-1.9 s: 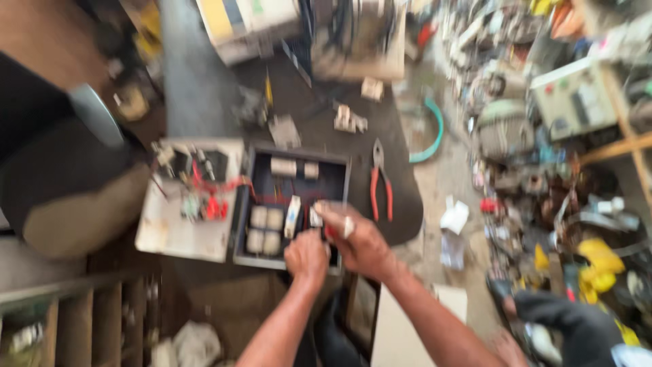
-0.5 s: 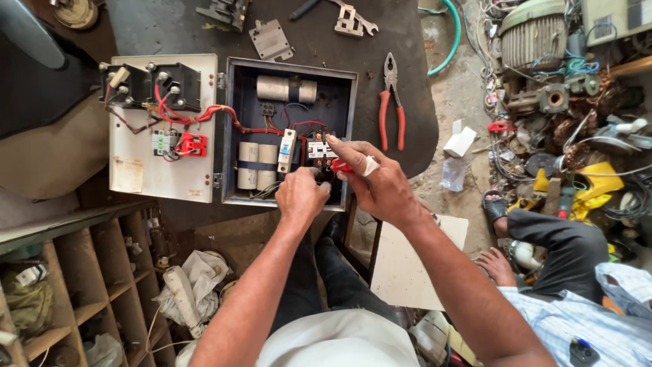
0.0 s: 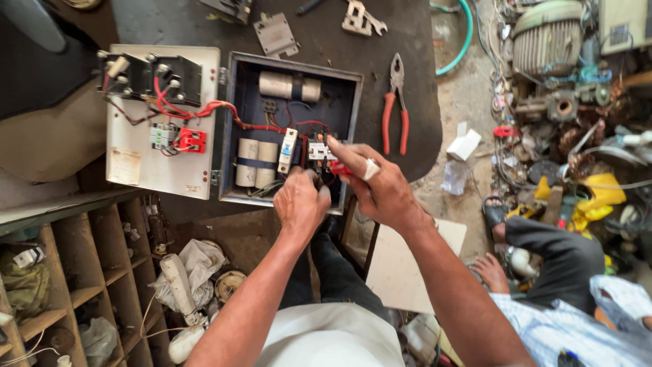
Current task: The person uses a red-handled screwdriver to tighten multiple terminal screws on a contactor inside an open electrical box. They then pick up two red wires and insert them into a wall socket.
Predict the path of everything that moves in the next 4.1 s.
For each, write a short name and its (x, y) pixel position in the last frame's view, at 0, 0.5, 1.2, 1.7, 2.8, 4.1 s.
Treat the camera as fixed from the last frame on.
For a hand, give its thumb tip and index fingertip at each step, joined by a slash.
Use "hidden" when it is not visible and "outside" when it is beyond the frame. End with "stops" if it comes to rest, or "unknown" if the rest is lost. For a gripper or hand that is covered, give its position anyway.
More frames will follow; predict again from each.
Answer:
red-handled screwdriver: (338, 169) (334, 166) (335, 181) (343, 187) (334, 153) (310, 140)
left hand: (324, 188)/(315, 183) (307, 178)/(295, 169) (302, 171)/(292, 156) (287, 177)/(293, 170) (309, 165)/(305, 165) (302, 145)/(294, 148)
right hand: (350, 176)/(334, 141) (349, 174)/(350, 142) (347, 197)/(357, 166) (350, 200)/(359, 170) (343, 159)/(341, 130) (312, 145)/(287, 111)

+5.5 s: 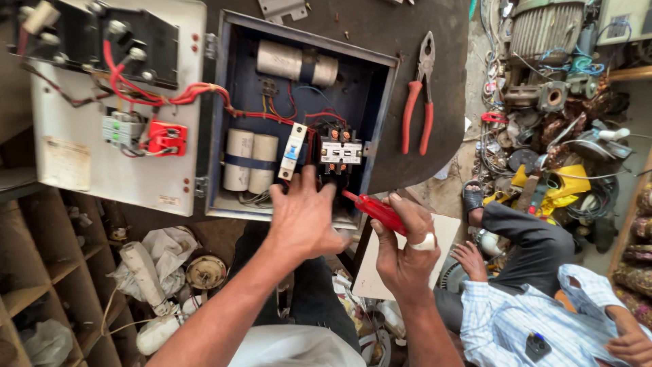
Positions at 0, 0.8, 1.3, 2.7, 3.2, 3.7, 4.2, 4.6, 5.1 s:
red-handled screwdriver: (371, 207) (373, 207) (382, 211) (381, 200) (367, 194) (369, 195) (354, 197) stops
left hand: (341, 240)/(326, 194) (320, 187)/(320, 179) (319, 182)/(319, 179) (318, 174)/(316, 178) (323, 177)/(325, 184) (326, 176)/(328, 185) (327, 178)/(329, 185) (324, 178)/(325, 183) (322, 182)/(317, 180)
right hand: (376, 218)/(393, 199) (376, 219)/(392, 204) (388, 227)/(408, 219) (386, 210)/(402, 200) (371, 201)/(381, 184) (372, 200)/(381, 185) (386, 199)/(340, 188) (344, 191)/(336, 160) (353, 183)/(329, 162)

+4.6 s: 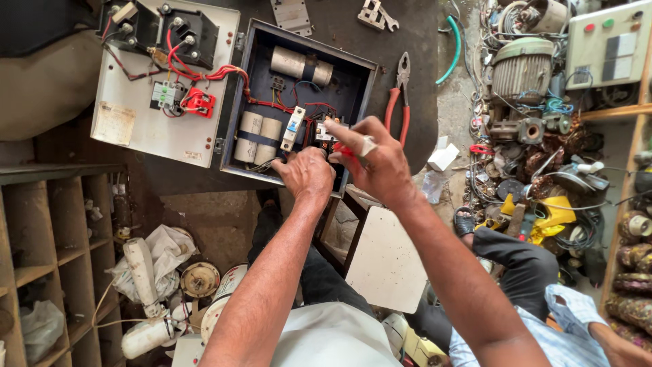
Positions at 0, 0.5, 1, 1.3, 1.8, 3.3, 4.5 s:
red-handled screwdriver: (342, 151) (342, 146) (351, 137) (352, 139) (349, 144) (347, 155) (351, 160)
left hand: (323, 164)/(324, 168) (321, 166)/(317, 165) (319, 168)/(313, 164) (318, 170)/(312, 162) (318, 172)/(310, 164) (318, 176)/(315, 166) (314, 178)/(311, 174)
right hand: (337, 153)/(331, 118) (343, 143)/(324, 114) (339, 148)/(340, 106) (335, 150)/(338, 110) (343, 149)/(333, 120) (340, 161)/(335, 143) (344, 165)/(341, 147)

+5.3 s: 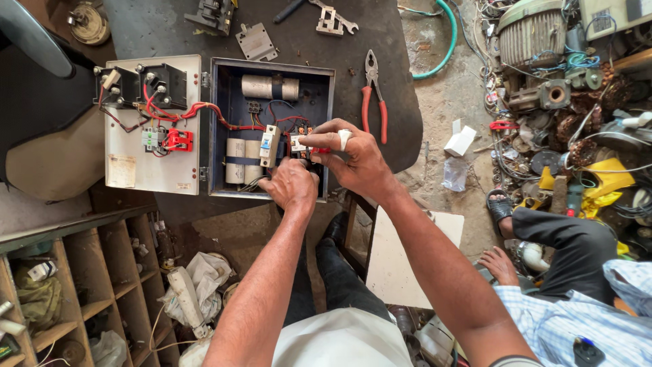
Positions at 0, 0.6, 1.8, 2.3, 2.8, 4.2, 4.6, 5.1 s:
left hand: (308, 176)/(304, 174) (310, 178)/(306, 176) (308, 174)/(306, 176) (313, 172)/(308, 172) (313, 168)/(309, 167) (322, 170)/(313, 169) (320, 175)/(313, 170) (314, 167)/(312, 165)
right hand: (314, 158)/(303, 140) (314, 161)/(304, 144) (329, 164)/(299, 145) (315, 159)/(300, 127) (318, 162)/(296, 129) (318, 161)/(299, 129) (318, 167)/(298, 139) (310, 176)/(296, 157)

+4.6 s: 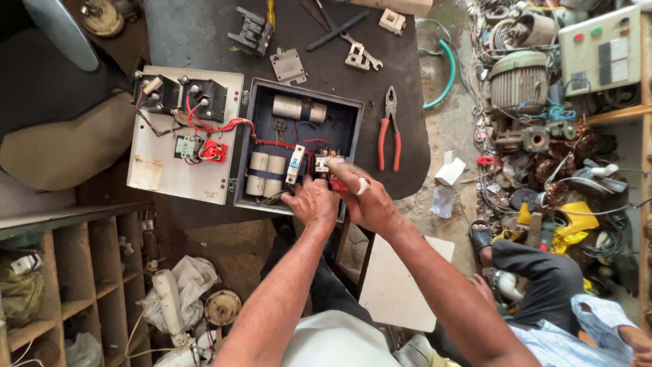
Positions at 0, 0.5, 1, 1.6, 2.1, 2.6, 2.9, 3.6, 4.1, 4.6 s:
red-handled screwdriver: (337, 185) hidden hidden (445, 157) (352, 122) (352, 122) (352, 122) (352, 122) (349, 120) (383, 161)
left hand: (330, 195)/(324, 190) (326, 187)/(323, 184) (325, 190)/(322, 191) (322, 200)/(319, 189) (281, 194)/(283, 175) (301, 175)/(321, 152) (297, 176)/(322, 157) (291, 177)/(312, 155) (282, 186)/(284, 171) (302, 195)/(275, 168)
right hand: (340, 191)/(329, 165) (332, 199)/(326, 182) (325, 196)/(332, 180) (462, 169)/(478, 180) (373, 144)/(382, 140) (308, 204)/(323, 201) (307, 200)/(316, 201) (305, 190)/(312, 192) (345, 151)/(363, 140) (392, 178)/(421, 164)

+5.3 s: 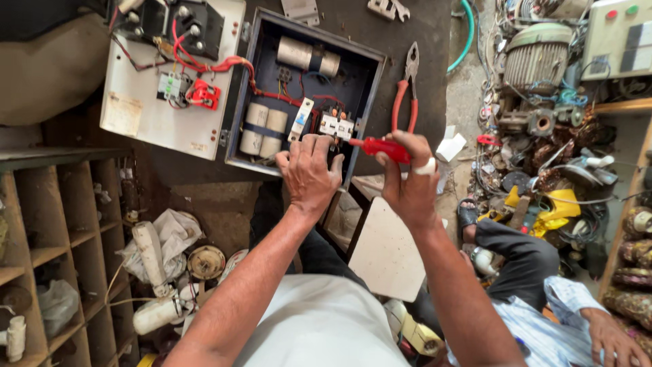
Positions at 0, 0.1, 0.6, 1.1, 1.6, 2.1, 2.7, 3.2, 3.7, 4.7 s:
red-handled screwdriver: (375, 147) (375, 147) (368, 148) (365, 146) (339, 139) (352, 139) (347, 141) (349, 142) (366, 138) (341, 139)
left hand: (340, 156)/(327, 141) (343, 162)/(329, 151) (339, 154)/(333, 153) (328, 159)/(328, 155) (323, 158)/(328, 149) (328, 155)/(332, 148) (334, 151)/(329, 147) stops
right hand: (381, 153)/(396, 135) (380, 153)/(395, 133) (375, 156)/(383, 137) (371, 152)/(373, 130) (350, 132)/(350, 137) (356, 151)/(353, 122) (353, 143)/(354, 120) (363, 149)/(346, 124) (357, 147)/(363, 102) (357, 148)/(341, 119)

